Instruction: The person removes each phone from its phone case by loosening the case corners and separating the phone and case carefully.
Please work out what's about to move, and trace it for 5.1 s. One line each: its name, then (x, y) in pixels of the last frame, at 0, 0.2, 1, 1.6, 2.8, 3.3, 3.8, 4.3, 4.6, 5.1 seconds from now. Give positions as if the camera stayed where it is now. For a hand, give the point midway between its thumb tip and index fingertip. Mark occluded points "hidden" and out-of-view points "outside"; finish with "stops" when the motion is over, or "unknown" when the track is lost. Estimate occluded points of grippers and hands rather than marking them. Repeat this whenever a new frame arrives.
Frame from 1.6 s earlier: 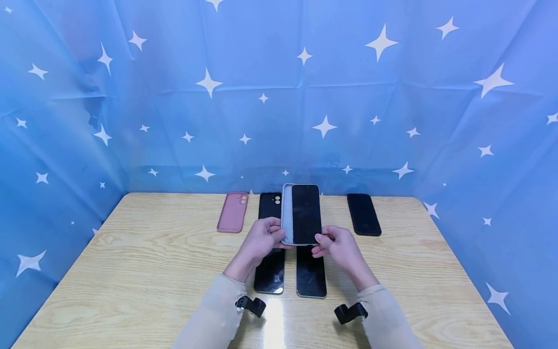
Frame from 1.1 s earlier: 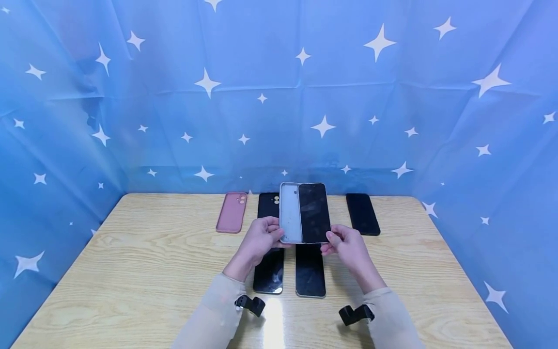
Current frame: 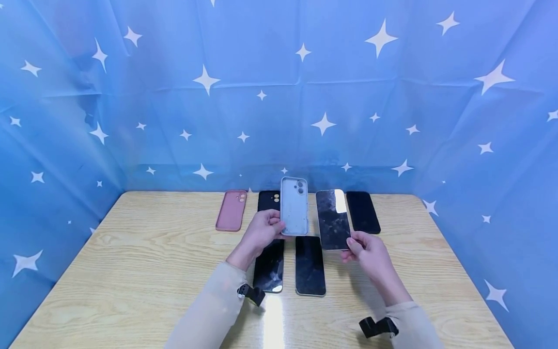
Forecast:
light blue phone case: (294, 206) (294, 205) (298, 205) (301, 203) (303, 204) (304, 207) stops
black-screen smartphone with silver edge: (333, 219) (336, 224) (350, 243) (350, 256) (351, 268) stops
left hand: (293, 221) (293, 220) (296, 217) (299, 216) (303, 215) (305, 213) (306, 215) (306, 215) (306, 215) (306, 221)
right hand: (354, 240) (358, 245) (370, 265) (373, 278) (373, 293) (375, 293) (375, 293) (381, 287) (378, 276) (376, 259)

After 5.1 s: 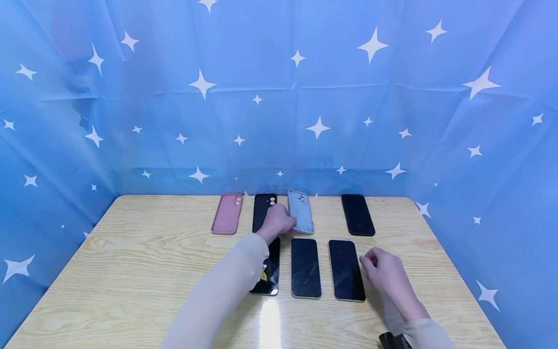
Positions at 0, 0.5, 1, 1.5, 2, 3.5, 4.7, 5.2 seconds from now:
black-screen smartphone: (357, 214) (357, 214) (357, 214) (357, 214) (357, 214) (352, 210) (307, 213) (291, 214)
black phone case: (357, 214) (357, 214) (357, 214) (357, 214) (357, 214) (352, 210) (307, 213) (291, 214)
left hand: (301, 223) (299, 224) (304, 211) (314, 211) (322, 217) (306, 214) (295, 210) (288, 214)
right hand: (370, 261) (376, 248) (379, 237) (381, 233) (375, 235) (371, 220) (329, 227) (313, 228)

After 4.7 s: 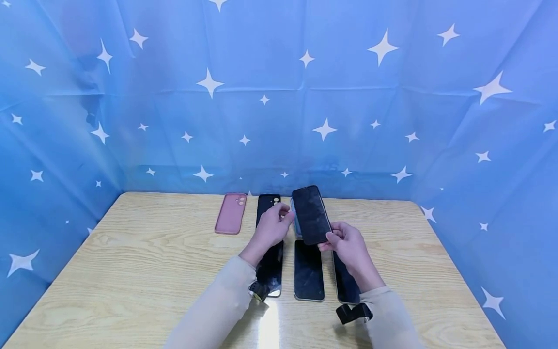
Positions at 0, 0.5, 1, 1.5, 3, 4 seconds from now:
black-screen smartphone: (312, 215) (297, 215) (290, 217) (296, 227) (302, 236) (300, 239)
black phone case: (312, 215) (297, 215) (290, 217) (296, 227) (302, 236) (300, 239)
left hand: (300, 211) (293, 216) (291, 216) (296, 224) (302, 232) (298, 235)
right hand: (334, 230) (318, 230) (310, 240) (320, 212) (323, 211) (325, 217)

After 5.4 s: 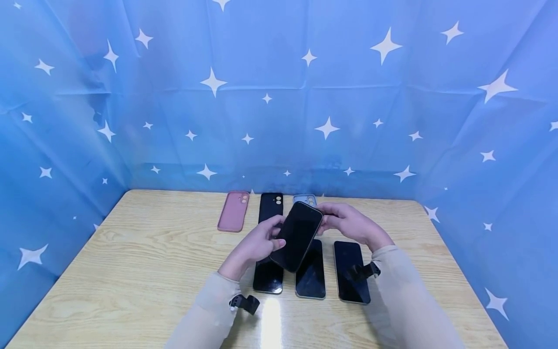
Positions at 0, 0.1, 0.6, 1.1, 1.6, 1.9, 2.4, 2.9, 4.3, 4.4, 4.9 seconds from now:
black-screen smartphone: (296, 237) (296, 235) (296, 226) (292, 215) (290, 210) (290, 211) (293, 209) (296, 211) (291, 210) (290, 210) (295, 215)
black phone case: (296, 237) (296, 235) (296, 226) (292, 215) (290, 210) (290, 211) (293, 209) (296, 211) (291, 210) stops
left hand: (295, 233) (294, 230) (295, 224) (292, 215) (289, 211) (291, 211) (292, 209) (297, 212) (292, 211) (292, 211) (294, 215)
right hand: (323, 213) (323, 211) (321, 209) (314, 225) (311, 231) (312, 237) (314, 236) (317, 238) (312, 234) (313, 236) (312, 241)

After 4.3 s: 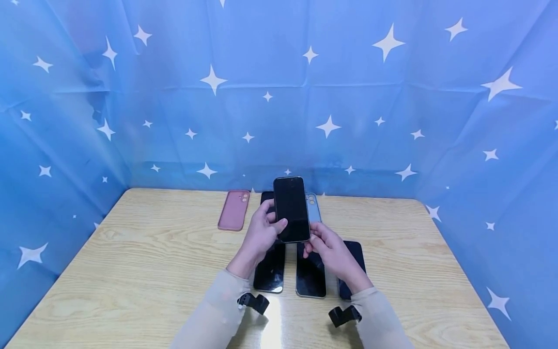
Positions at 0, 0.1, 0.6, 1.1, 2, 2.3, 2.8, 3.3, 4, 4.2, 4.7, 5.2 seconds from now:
black-screen smartphone: (291, 209) (291, 209) (296, 214) (294, 214) (299, 217) (302, 216) (304, 216) (311, 216) (324, 220) (330, 222) (347, 229) (361, 239)
black phone case: (291, 209) (291, 209) (290, 212) (288, 212) (287, 213) (287, 213) (288, 214) (290, 215) (294, 215) (296, 215) (298, 213) (302, 214)
left hand: (292, 210) (292, 211) (294, 215) (293, 215) (299, 217) (295, 219) (294, 220) (292, 221) (291, 219) (292, 218) (295, 216) (300, 219)
right hand: (313, 234) (314, 235) (313, 241) (315, 241) (317, 243) (321, 242) (322, 240) (331, 239) (345, 242) (351, 243) (368, 250) (383, 262)

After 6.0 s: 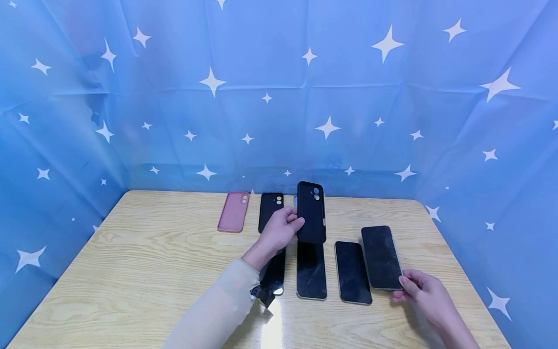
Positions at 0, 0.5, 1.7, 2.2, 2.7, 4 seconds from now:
black-screen smartphone: (382, 257) (388, 267) (392, 275) stops
black phone case: (311, 212) (315, 211) (328, 205) (335, 204) (336, 204) hidden
left hand: (308, 221) (314, 215) (329, 210) (337, 206) (340, 206) unknown
right hand: (406, 279) (414, 287) (417, 301) (418, 303) (419, 291) unknown

